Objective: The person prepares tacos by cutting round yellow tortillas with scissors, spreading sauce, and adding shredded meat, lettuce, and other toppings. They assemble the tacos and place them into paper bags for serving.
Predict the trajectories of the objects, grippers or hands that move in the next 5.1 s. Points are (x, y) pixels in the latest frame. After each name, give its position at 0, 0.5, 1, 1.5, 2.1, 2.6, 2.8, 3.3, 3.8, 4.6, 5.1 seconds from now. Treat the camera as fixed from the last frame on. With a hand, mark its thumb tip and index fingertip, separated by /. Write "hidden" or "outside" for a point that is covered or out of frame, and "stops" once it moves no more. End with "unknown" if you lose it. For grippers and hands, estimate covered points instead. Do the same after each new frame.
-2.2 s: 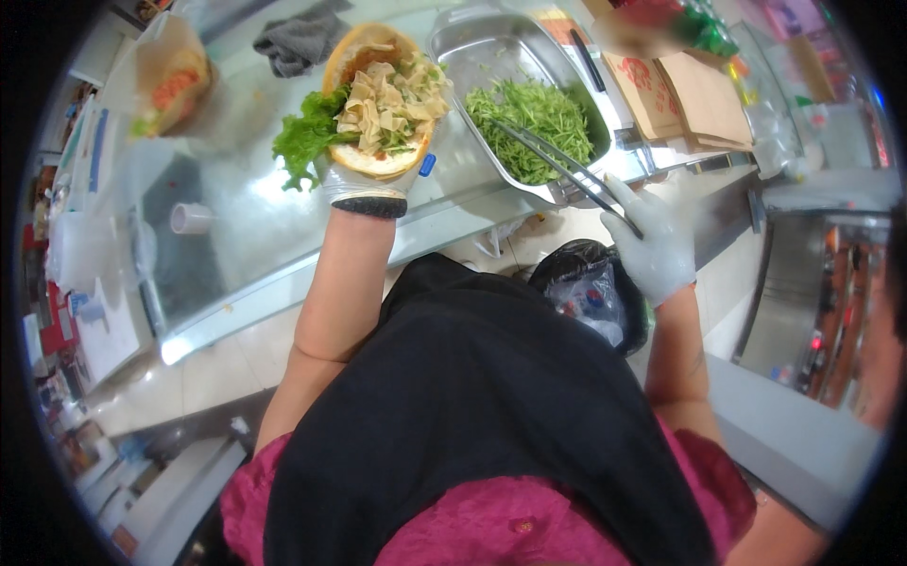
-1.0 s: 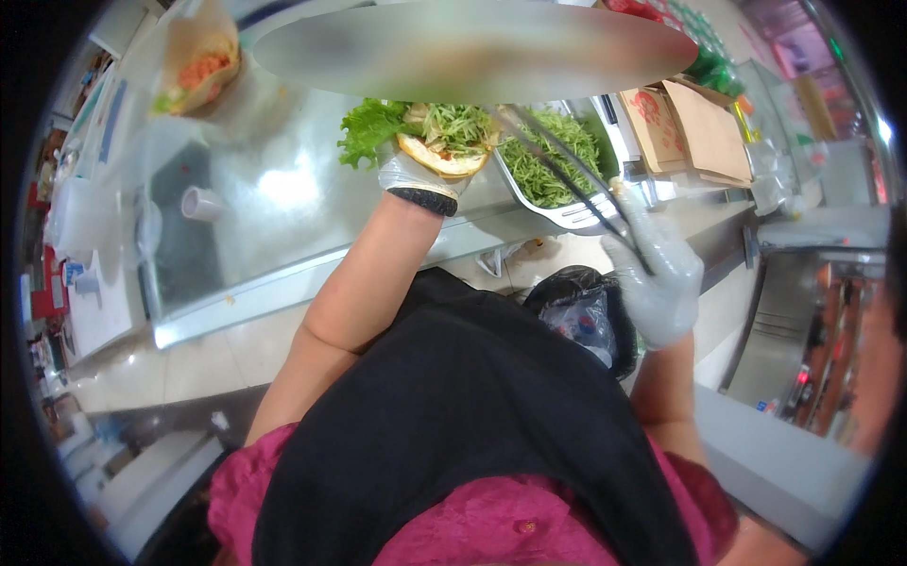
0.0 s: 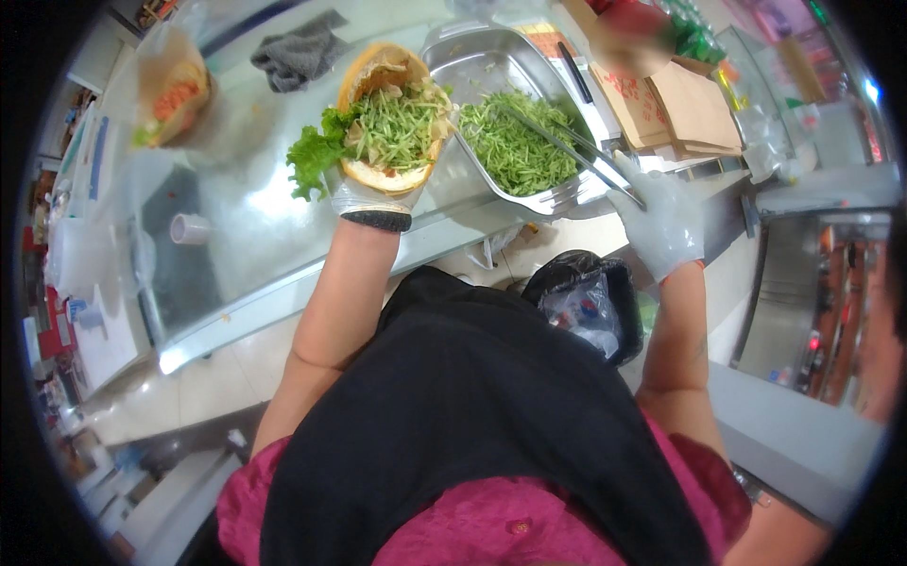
yellow taco with lettuce leaf: (390, 119) (390, 122) (413, 110) (418, 109) (417, 135) (419, 217) (428, 257) (490, 551) outside outside outside
metal tongs: (571, 151) (587, 124) (524, 142) (521, 164) (559, 145) (607, 113) (621, 108) (621, 108) hidden hidden hidden
bunch of shredded greens: (507, 113) (513, 56) (426, 106) (427, 114) (416, 134) (412, 220) (419, 258) (494, 505) (554, 559) outside outside
left hand: (328, 117)/(375, 78) (345, 107)/(385, 78) (369, 96)/(406, 64) (365, 93)/(413, 61) (363, 117)/(416, 83) (362, 224)/(395, 170) (380, 292)/(389, 231) (473, 556)/(460, 554) outside outside outside
right hand: (617, 195)/(621, 155) (630, 222)/(648, 172) (568, 247)/(586, 189) (588, 242)/(595, 192) (617, 213)/(630, 170) (599, 127)/(590, 90) (532, 208)/(502, 194) (531, 549)/(501, 559) outside outside outside

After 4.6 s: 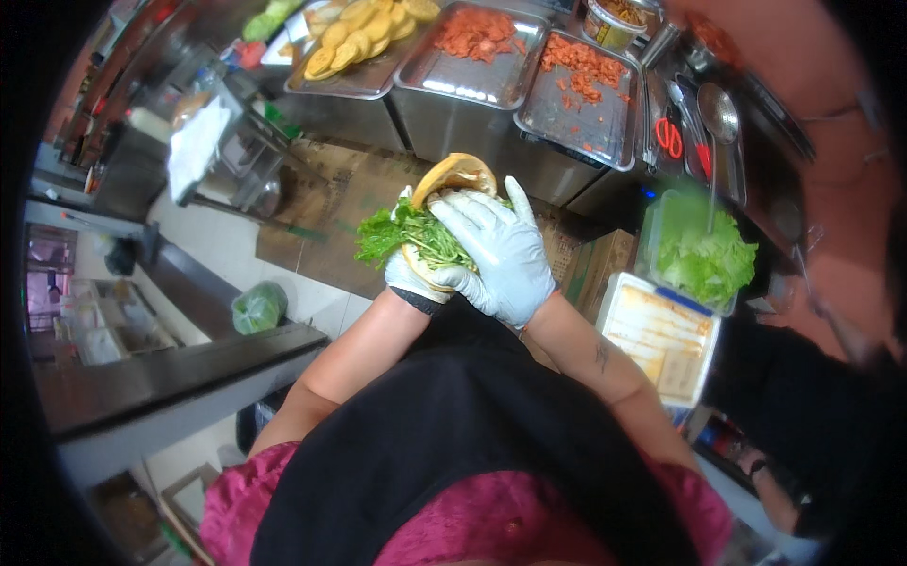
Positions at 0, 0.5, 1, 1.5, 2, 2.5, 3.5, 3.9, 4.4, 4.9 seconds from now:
yellow taco with lettuce leaf: (446, 215) (445, 33) (412, 27) (434, 19) (429, 9) (452, 2) outside outside (552, 1) (547, 8)
bunch of shredded greens: (435, 238) (444, 37) (414, 32) (437, 24) (432, 13) (453, 5) hidden hidden hidden hidden
handful of red meat pieces: (584, 82) (584, 82) (584, 82) (577, 79) (559, 92) (560, 76) (561, 18) (562, 13) (565, 9) (554, 22)
left hand: (403, 192)/(453, 172) (426, 22)/(461, 10) (401, 21)/(421, 9) (419, 12)/(444, 5) outside outside outside outside outside outside
right hand: (435, 274)/(440, 198) (568, 52)/(578, 40) (595, 49)/(603, 46) (579, 53)/(585, 44) (550, 83)/(554, 52) (561, 58)/(558, 52) outside outside outside outside

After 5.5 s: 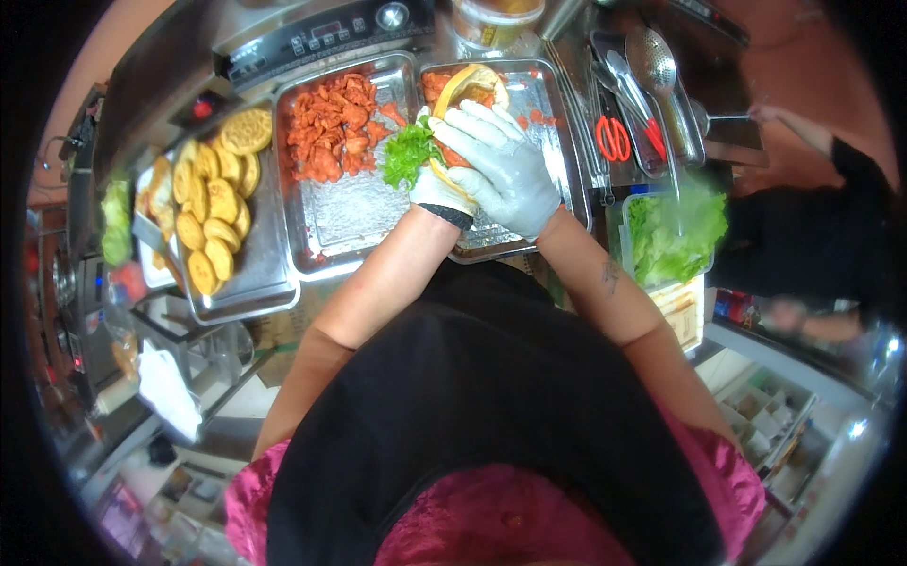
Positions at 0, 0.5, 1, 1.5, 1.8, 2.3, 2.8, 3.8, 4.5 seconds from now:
yellow taco with lettuce leaf: (456, 130) (459, 124) (458, 126) (465, 137) (472, 137) (485, 126) (502, 133) (636, 337) (666, 460)
handful of red meat pieces: (456, 144) (464, 131) (461, 133) (468, 143) (476, 140) (486, 127) (502, 133) (640, 335) (668, 461)
left hand: (447, 105)/(485, 85) (440, 98)/(474, 79) (435, 101)/(472, 83) (451, 112)/(474, 93) (433, 112)/(470, 97) (446, 92)/(471, 94) (473, 99)/(493, 94) (659, 302)/(664, 318) (688, 446)/(681, 454)
right hand: (460, 166)/(447, 124) (538, 122)/(535, 91) (511, 129)/(499, 107) (467, 89)/(441, 75) (484, 89)/(462, 83) (498, 149)/(485, 79) (500, 157)/(500, 86) (626, 333)/(665, 320) (672, 462)/(680, 461)

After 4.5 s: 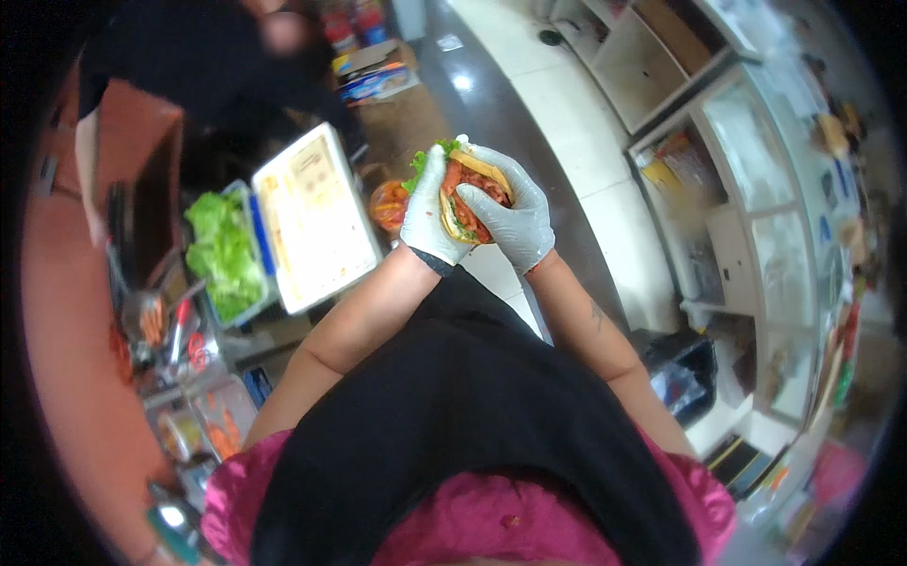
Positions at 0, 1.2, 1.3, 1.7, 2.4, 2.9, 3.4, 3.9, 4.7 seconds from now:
yellow taco with lettuce leaf: (473, 195) (693, 29) (718, 36) (758, 55) (778, 59) (808, 93) (836, 145) stops
handful of red meat pieces: (475, 188) hidden hidden (758, 58) (778, 60) (814, 98) (843, 152) stops
left hand: (437, 154)/(468, 148) (687, 11)/(696, 22) (712, 18)/(719, 27) (756, 42)/(762, 52) (778, 51)/(784, 66) (806, 76)/(809, 97) (827, 84)/(826, 86) (832, 95)/(834, 95) (835, 106)/(836, 107)
right hand: (460, 195)/(468, 159) (690, 21)/(698, 17) (714, 28)/(722, 24) (751, 53)/(761, 44) (771, 54)/(783, 54) (808, 89)/(814, 99) (839, 146)/(839, 148) stops

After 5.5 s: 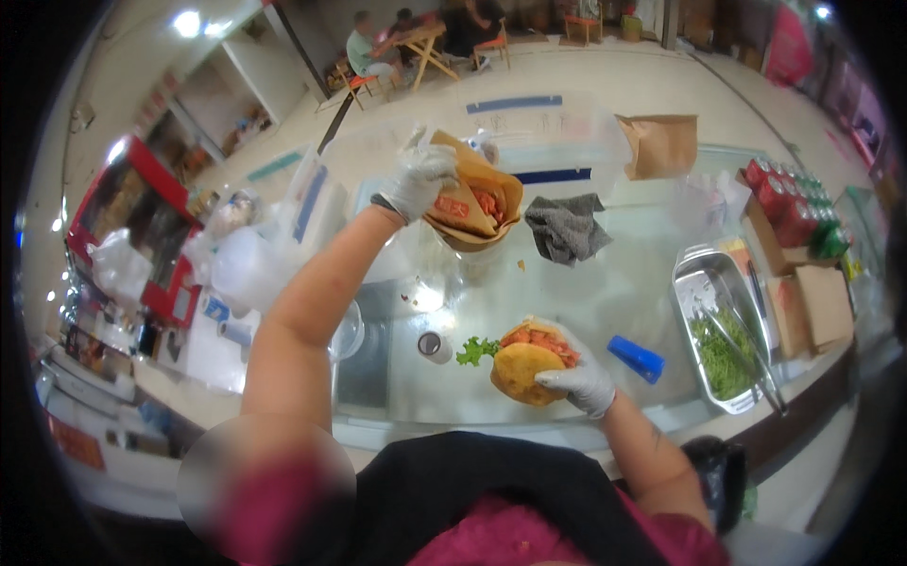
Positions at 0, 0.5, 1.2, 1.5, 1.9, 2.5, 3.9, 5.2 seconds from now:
yellow taco with lettuce leaf: (533, 362) (534, 365) (546, 368) (523, 294) (456, 196) (465, 224) (402, 320) hidden
taco in brown paper bag: (471, 195) (411, 149) (315, 336) (321, 339) (316, 334) (312, 339) (294, 386) hidden
handful of red meat pieces: (543, 342) (549, 336) (552, 334) (514, 257) (462, 162) (462, 218) (401, 315) hidden
left hand: (447, 180)/(449, 178) (356, 131)/(357, 120) (295, 329)/(293, 329) (310, 339)/(309, 341) (307, 337)/(304, 337) (311, 345)/(307, 344) (325, 542)/(311, 535) unknown
right hand: (540, 378)/(529, 322) (548, 373)/(539, 333) (572, 376)/(566, 331) (545, 301)/(541, 253) (462, 192)/(452, 165) (483, 236)/(471, 209) (395, 427)/(365, 407) outside

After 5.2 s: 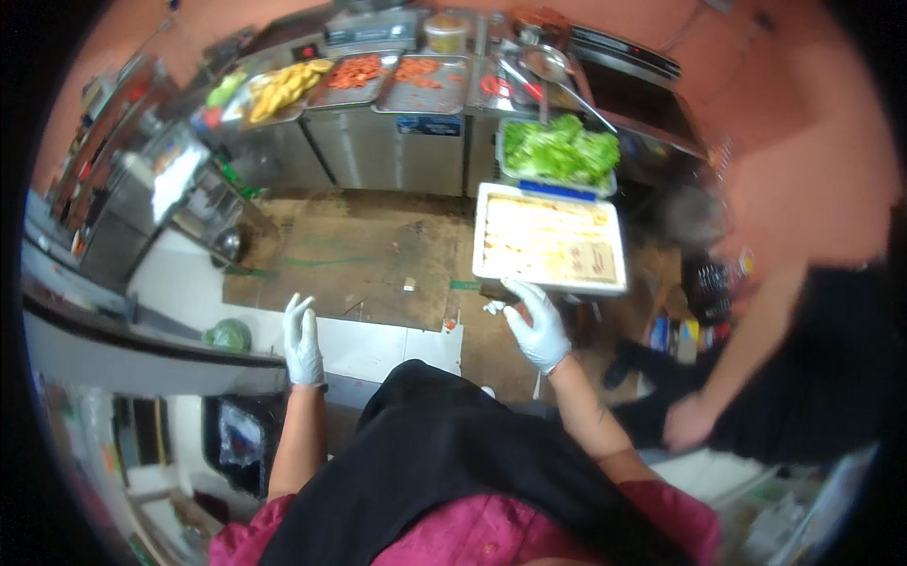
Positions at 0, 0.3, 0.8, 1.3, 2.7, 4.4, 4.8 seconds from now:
left hand: (310, 312)/(311, 299) (277, 272)/(280, 266) (293, 144)/(296, 139) (293, 87)/(295, 86) (303, 69)/(306, 70) (250, 122)/(254, 118) (258, 113)/(259, 113)
right hand: (508, 310)/(508, 282) (426, 236)/(421, 213) (395, 122)/(396, 107) (428, 80)/(440, 69) (433, 45)/(437, 42) (409, 56)/(409, 52) (406, 56)/(406, 51)

